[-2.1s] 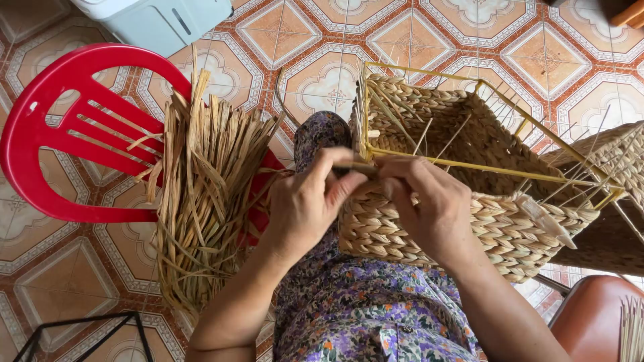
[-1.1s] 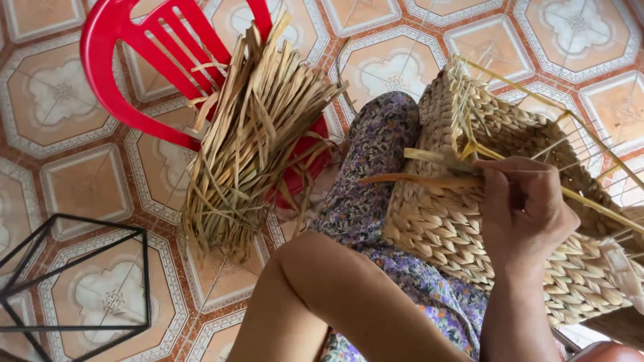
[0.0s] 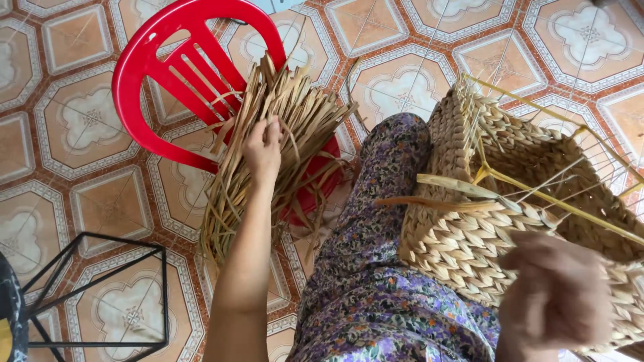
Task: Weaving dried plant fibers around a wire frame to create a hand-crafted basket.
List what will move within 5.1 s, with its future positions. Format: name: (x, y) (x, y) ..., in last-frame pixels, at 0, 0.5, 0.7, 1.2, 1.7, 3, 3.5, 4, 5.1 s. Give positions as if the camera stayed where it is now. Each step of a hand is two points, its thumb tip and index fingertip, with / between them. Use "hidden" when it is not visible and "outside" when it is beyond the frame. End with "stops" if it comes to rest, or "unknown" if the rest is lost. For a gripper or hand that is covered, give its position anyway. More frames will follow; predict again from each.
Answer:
unfinished woven basket on yellow wire frame: (523, 216) (523, 216) (523, 216) (523, 216) (554, 242) (553, 241) (559, 244) (555, 245) (542, 234)
long dried fiber strand: hidden (396, 195) (436, 203) (397, 226) (478, 218) (391, 175) (452, 208) (410, 242) (403, 246)
short orange-brown fiber strand: (433, 203) (433, 203) (433, 203) (433, 203) hidden (485, 210) (451, 151) (494, 160) (476, 185)
left hand: (276, 124)/(276, 120) (343, 249)/(346, 254) (364, 288)/(374, 291) (417, 201)/(429, 193) (486, 226)/(497, 215) (450, 217)/(460, 202) (472, 241)/(462, 218) (457, 184)/(460, 183) (441, 175)/(429, 168)
right hand: (539, 254)/(535, 250) (401, 244)/(378, 205) (403, 234)/(380, 212) (372, 275)/(379, 243) (510, 213)/(525, 208) (528, 208)/(538, 206) (489, 204)/(499, 193) (494, 236)/(499, 198) (584, 288)/(576, 284)

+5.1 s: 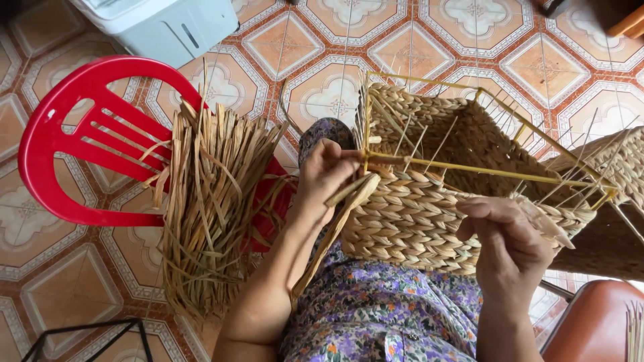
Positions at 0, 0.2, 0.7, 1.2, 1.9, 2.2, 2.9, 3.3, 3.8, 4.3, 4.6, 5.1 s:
unfinished woven basket on yellow wire frame: (463, 181) (459, 181) (460, 182) (461, 183) (456, 180) (466, 182) (479, 189) (442, 168) (440, 165) (428, 170) (429, 172) (442, 164)
long dried fiber strand: (332, 231) (332, 231) (332, 231) (332, 231) (365, 188) (401, 183) (583, 158) (615, 231) outside outside outside (641, 177)
short orange-brown fiber strand: (377, 158) (376, 157) (351, 158) (327, 177) (330, 157) (357, 152) (491, 180) (565, 194) (565, 194) hidden hidden hidden
left hand: (352, 159)/(339, 157) (343, 166)/(337, 158) (335, 163)/(342, 160) (297, 178)/(301, 175) (367, 201)/(362, 163) (368, 163)/(370, 154) (329, 102)/(312, 90) (313, 118)/(306, 111) (312, 125)/(305, 122) (310, 124)/(301, 133) (308, 126)/(299, 136) (412, 134)/(417, 131)
right hand: (482, 215)/(473, 215) (480, 218)/(473, 217) (449, 225)/(442, 218) (398, 172)/(388, 130) (396, 169)/(376, 132) (379, 171)/(378, 139) outside (604, 199)/(602, 195) (565, 196)/(557, 186) (547, 192)/(544, 190) (550, 198)/(555, 191) (544, 198)/(554, 188)

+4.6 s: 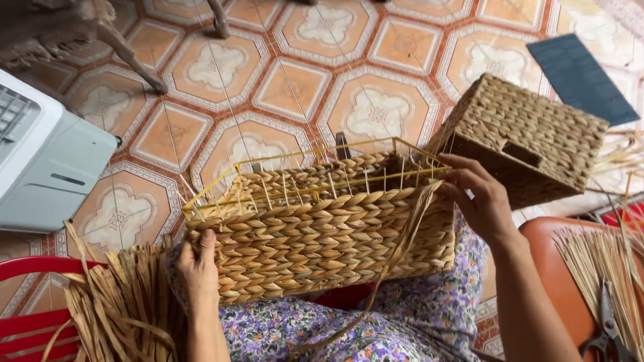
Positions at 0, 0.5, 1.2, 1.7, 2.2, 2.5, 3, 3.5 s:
long dried fiber strand: (394, 256) (386, 252) (463, 247) (324, 277) (299, 247) (292, 248) (298, 234) (295, 279)
short orange-brown fiber strand: hidden hidden (420, 235) (428, 229) (424, 239) (428, 198) (413, 177) (405, 194)
left hand: (208, 233)/(211, 239) (275, 218)/(278, 213) (437, 193)/(430, 190) (410, 210)/(402, 183) (418, 208)/(398, 189) (411, 208)/(414, 190) (408, 197)/(414, 173) (402, 196)/(392, 192)
right hand: (444, 186)/(445, 178) (436, 192)/(438, 181) (451, 174)/(446, 170) (430, 182)/(429, 175) (432, 176)/(433, 172) (458, 179)/(452, 172) (426, 180)/(428, 176) (426, 185)/(427, 183)

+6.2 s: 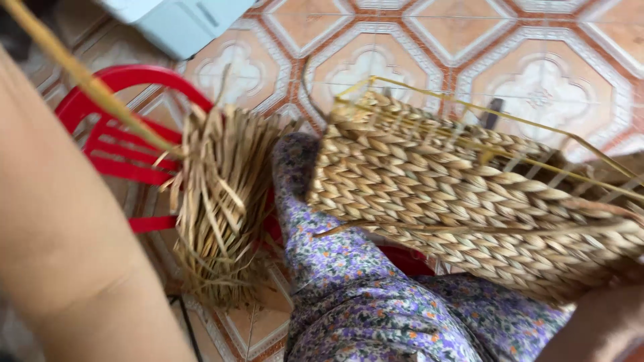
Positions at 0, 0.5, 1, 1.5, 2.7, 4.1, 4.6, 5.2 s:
unfinished woven basket on yellow wire frame: (473, 196) (463, 187) (459, 187) (458, 189) (447, 188) (461, 189) (453, 189) (456, 187)
long dried fiber strand: (443, 229) (515, 209) (364, 193) (364, 192) (419, 220) hidden (461, 205) (423, 222)
long pale dried fiber strand: (91, 85) (598, 215) (396, 214) (397, 214) (506, 168) (538, 176) (462, 151) (481, 190)
left hand: (156, 13)/outside (593, 225)/(612, 217) (604, 214)/(602, 203) (586, 204)/(577, 199) (571, 201)/(580, 188) (555, 207)/(564, 183) (547, 185)/(542, 181) (472, 201)/(454, 191)
right hand: outside outside (599, 230)/(615, 233) (606, 220)/(622, 219) (595, 205)/(604, 196) (553, 197)/(565, 185) (571, 195)/(582, 187) (559, 191)/(565, 189)

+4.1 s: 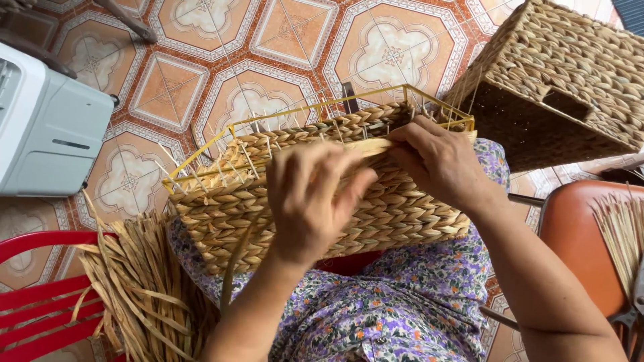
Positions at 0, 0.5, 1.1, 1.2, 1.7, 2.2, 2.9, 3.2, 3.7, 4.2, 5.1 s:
long dried fiber strand: hidden (387, 177) (364, 209) (364, 209) (355, 182) (379, 70) (257, 189) (259, 190) (354, 161) hidden hidden
long pale dried fiber strand: (357, 149) (313, 152) (343, 176) (343, 164) (343, 167) (347, 178) (353, 192) (366, 175) (367, 171) (340, 169) (337, 173)
left hand: (372, 170)/(356, 153) (390, 143)/(387, 142) (346, 186)/(329, 187) (335, 181)/(322, 184) (343, 191)/(337, 198) (370, 146)/(370, 144) (320, 180)/(309, 168) (362, 174)/(346, 166) (356, 167)/(328, 173) (331, 174)/(334, 170) (332, 187)/(328, 170)
right hand: (390, 154)/(392, 140) (409, 142)/(412, 132) (393, 146)/(396, 142) (394, 139)/(400, 134) (388, 168)/(379, 142) (386, 148)/(388, 136) (376, 145)/(381, 136) (376, 147)/(381, 141) (378, 139)/(384, 133) (361, 169)/(351, 150) (376, 148)/(362, 141)

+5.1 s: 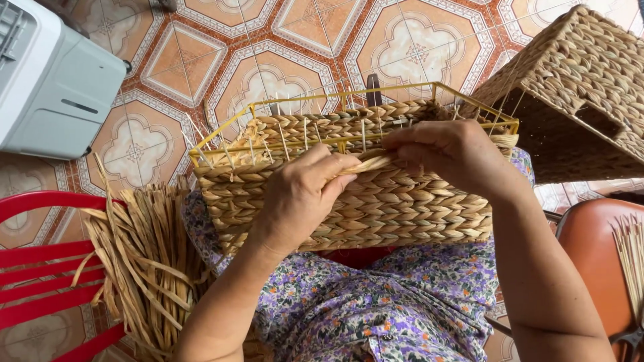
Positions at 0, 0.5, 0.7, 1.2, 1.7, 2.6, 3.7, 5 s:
long dried fiber strand: hidden (359, 158) (359, 157) (358, 156) (360, 157) (270, 164) (270, 168) (368, 228)
long pale dried fiber strand: (362, 165) (298, 130) (306, 136) (353, 187) (355, 178) (346, 181) (345, 172) (296, 136)
left hand: (356, 179)/(355, 162) (389, 191)/(376, 175) (376, 146)/(376, 113) (351, 159)/(340, 144) (362, 179)/(350, 167) (341, 164)/(330, 149) (328, 172)/(330, 155) (336, 142)/(335, 129)
right hand: (405, 143)/(389, 135) (390, 146)/(390, 135) (401, 141)/(403, 130) (384, 158)/(378, 145) (415, 131)/(416, 131) (376, 154)/(364, 142) (372, 159)/(359, 139) (380, 160)/(377, 141)

